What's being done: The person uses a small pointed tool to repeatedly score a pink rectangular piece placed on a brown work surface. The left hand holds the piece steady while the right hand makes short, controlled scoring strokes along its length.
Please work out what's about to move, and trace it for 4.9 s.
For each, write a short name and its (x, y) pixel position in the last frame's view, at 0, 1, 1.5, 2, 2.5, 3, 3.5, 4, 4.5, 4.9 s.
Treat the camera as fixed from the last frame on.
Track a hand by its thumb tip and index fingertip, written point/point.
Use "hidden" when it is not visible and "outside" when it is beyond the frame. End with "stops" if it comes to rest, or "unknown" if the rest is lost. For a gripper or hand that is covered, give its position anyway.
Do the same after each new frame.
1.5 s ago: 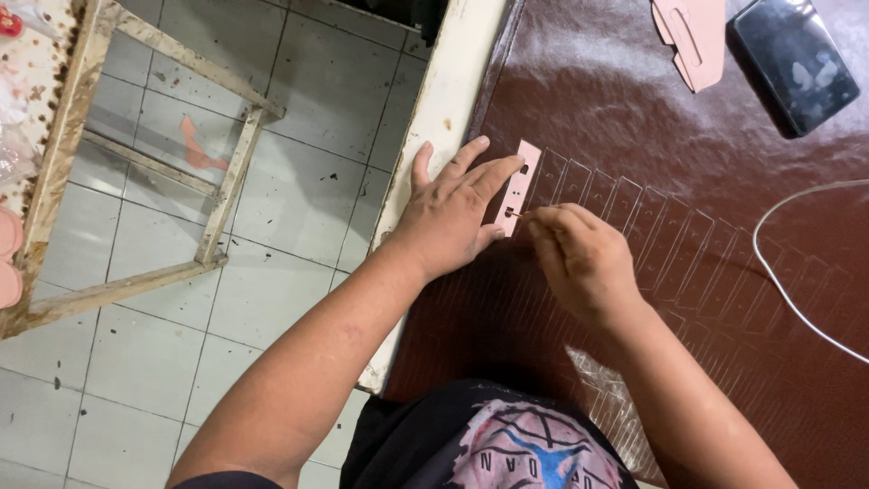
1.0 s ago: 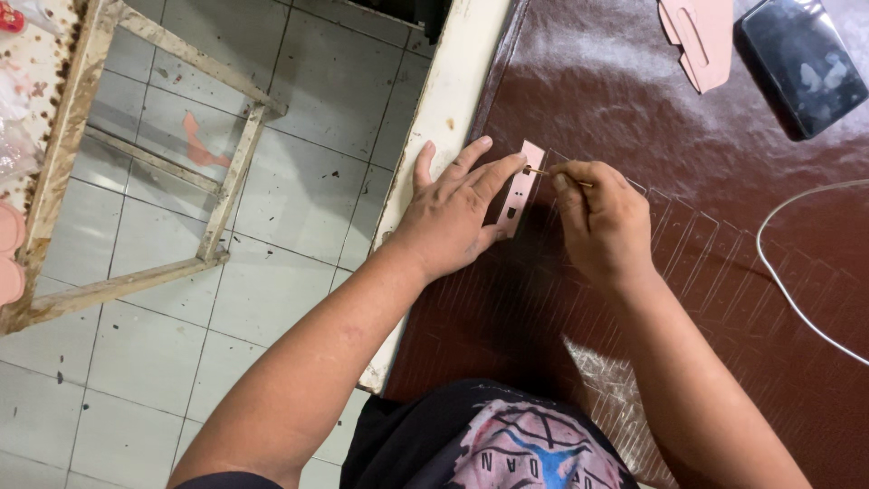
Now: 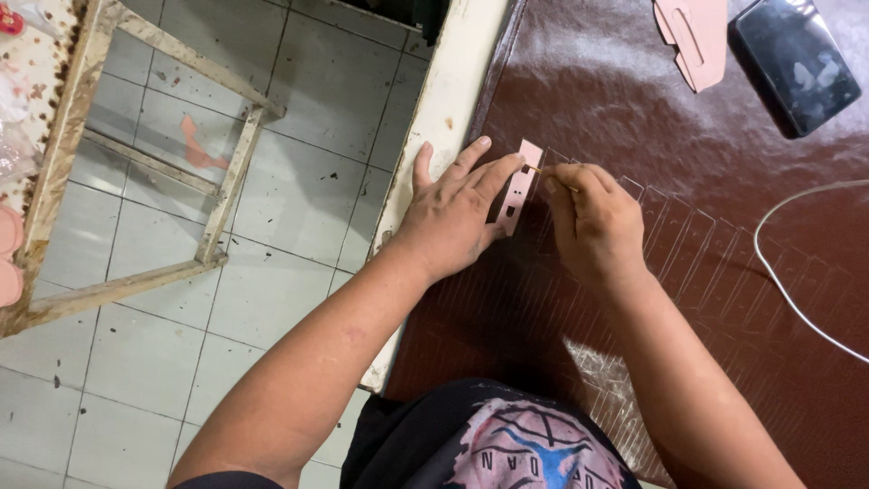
pink rectangular template with holes: (519, 189) (518, 189) (517, 188) (506, 187) (490, 179) stops
thin brass pointed tool: (554, 177) (554, 197) (554, 204) (582, 208) (559, 230) (558, 231) (581, 173) (534, 136) (541, 147) (510, 233)
left hand: (509, 222)/(517, 157) (506, 231)/(518, 157) (502, 232)/(517, 158) (493, 234)/(509, 185) (468, 214)/(491, 175) (469, 215)/(493, 174) (471, 212)/(494, 175) (460, 207)/(484, 179) (450, 196)/(494, 171) (478, 217)/(494, 175)
right hand: (547, 182)/(555, 175) (555, 197)/(557, 190) (554, 205)/(555, 196) (581, 209)/(579, 206) (553, 233)/(555, 208) (553, 233)/(557, 207) (585, 181)/(578, 171) (530, 139)/(530, 128) (534, 149)/(541, 143) (506, 244)/(504, 233)

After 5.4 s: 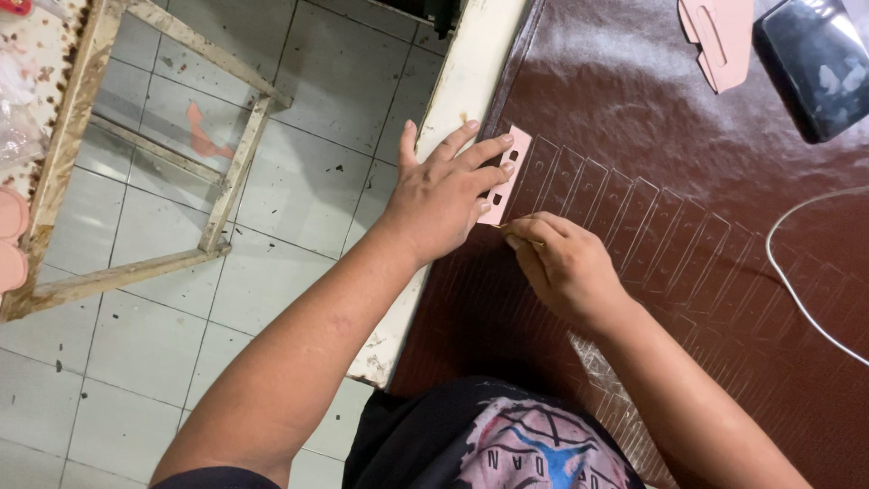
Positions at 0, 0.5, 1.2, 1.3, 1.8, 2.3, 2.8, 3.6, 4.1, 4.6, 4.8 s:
thin brass pointed tool: (517, 234) (517, 235) (511, 227) (510, 226) (527, 184) (548, 160) (545, 134) (545, 160) (532, 208) stops
left hand: (486, 207)/(506, 175) (486, 209)/(505, 178) (476, 191)/(509, 175) (475, 189)/(507, 177) (494, 217)/(513, 155) (483, 218)/(503, 179) (481, 221)/(491, 191) (483, 220)/(504, 180) (494, 225)/(508, 177) stops
right hand: (511, 243)/(510, 233) (516, 249)/(509, 235) (504, 235)/(507, 224) (502, 234)/(506, 223) (519, 188)/(522, 184) (537, 162)/(544, 154) (538, 133)/(539, 128) (536, 160)/(542, 154) (526, 214)/(528, 203) (517, 221)/(518, 211) (523, 216)/(520, 206)

